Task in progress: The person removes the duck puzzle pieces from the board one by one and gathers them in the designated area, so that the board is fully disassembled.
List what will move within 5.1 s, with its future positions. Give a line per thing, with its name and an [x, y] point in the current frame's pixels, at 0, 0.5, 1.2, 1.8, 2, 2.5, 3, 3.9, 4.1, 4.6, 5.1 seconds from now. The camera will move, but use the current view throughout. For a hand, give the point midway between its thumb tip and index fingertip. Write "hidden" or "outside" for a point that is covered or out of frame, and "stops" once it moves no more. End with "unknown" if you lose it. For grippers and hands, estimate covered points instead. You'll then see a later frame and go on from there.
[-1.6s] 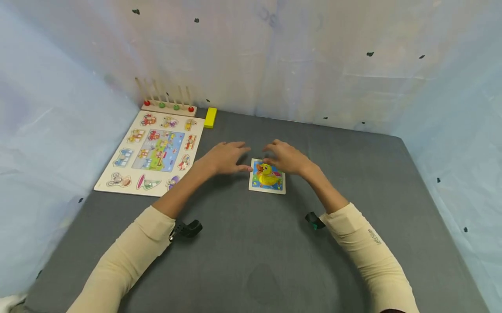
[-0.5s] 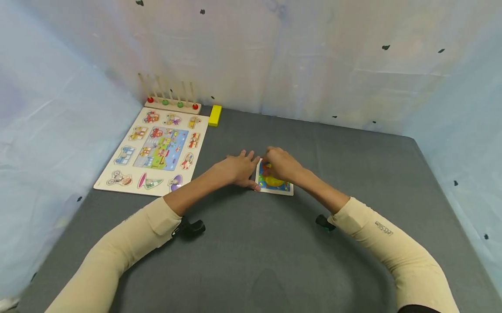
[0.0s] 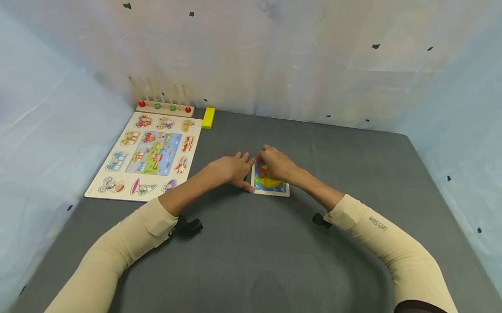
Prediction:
blue jigsaw piece with orange beak: [261, 169] [261, 167] [265, 159] [296, 158] [304, 165] [309, 169] [309, 169] hidden hidden [311, 169] [311, 169]
right hand: [255, 171] [255, 169] [263, 161] [295, 155] [301, 161] [306, 164] [304, 171] [268, 171] stops

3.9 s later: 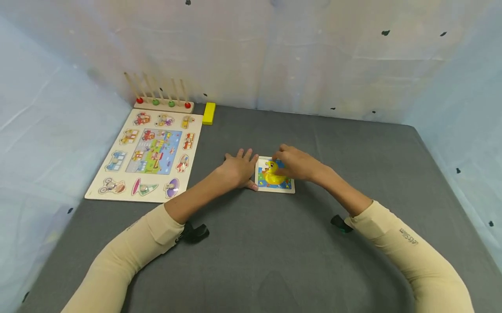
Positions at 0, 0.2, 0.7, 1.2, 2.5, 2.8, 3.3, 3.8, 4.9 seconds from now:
duck head jigsaw piece: [275, 165] [275, 165] [274, 165] [274, 164] [274, 164] [278, 160] [312, 151] [334, 164] [332, 167]
right hand: [272, 168] [270, 168] [270, 169] [271, 167] [272, 160] [279, 154] [312, 146] [333, 157] [325, 164]

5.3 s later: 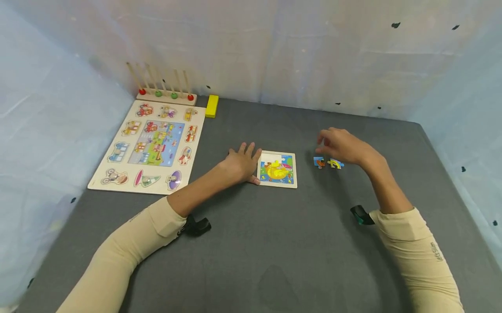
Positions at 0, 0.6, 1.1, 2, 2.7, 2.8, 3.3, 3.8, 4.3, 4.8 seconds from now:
right hand: [314, 148] [295, 136] [282, 162] [283, 167] [282, 168] [282, 168] [282, 166] [282, 164] [283, 163] [287, 155]

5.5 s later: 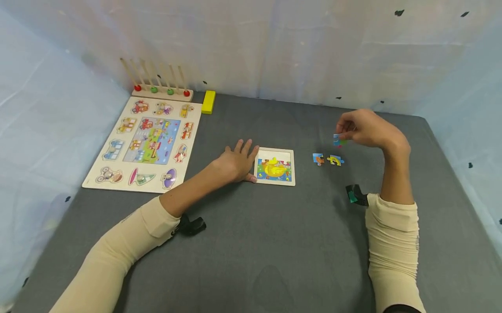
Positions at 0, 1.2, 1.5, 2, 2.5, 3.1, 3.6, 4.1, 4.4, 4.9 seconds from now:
blue and green corner jigsaw piece: [339, 141] [354, 164] stops
blue and yellow duck chest jigsaw piece: [264, 165] [264, 165] [264, 165] [264, 165] [264, 165] [264, 165] [264, 165] [264, 164] [268, 161] [291, 158]
right hand: [337, 139] [356, 159] [350, 153] [325, 138] [274, 154] [263, 169] [263, 168] [263, 163] [267, 158] [295, 155]

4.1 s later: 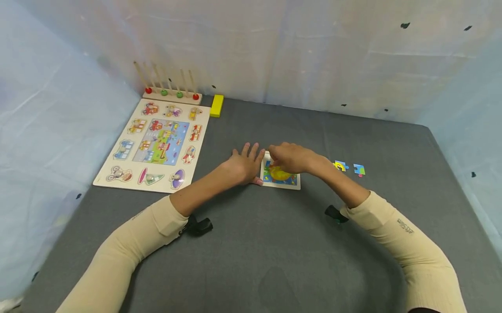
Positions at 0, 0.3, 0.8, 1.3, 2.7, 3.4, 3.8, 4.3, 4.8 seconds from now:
blue and yellow duck chest jigsaw piece: [271, 167] [274, 164] [297, 161] [325, 179] stops
right hand: [270, 166] [274, 161] [302, 159] [324, 177] [312, 177] [276, 172] [277, 171] [277, 170] [279, 166]

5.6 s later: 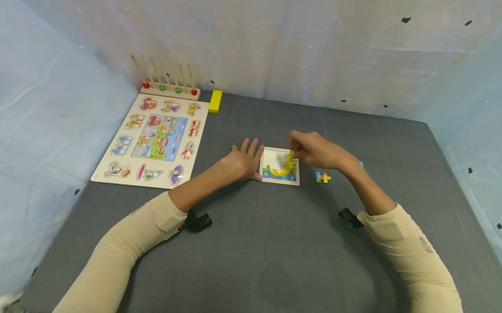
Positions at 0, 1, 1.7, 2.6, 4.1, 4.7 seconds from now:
yellow duck body jigsaw piece: [290, 158] [342, 177] stops
pink and yellow duck tail jigsaw piece: [290, 168] [290, 168] [290, 168] [290, 168] [292, 166] [301, 162]
right hand: [289, 153] [338, 170] [339, 180] [319, 167] [290, 165] [298, 160]

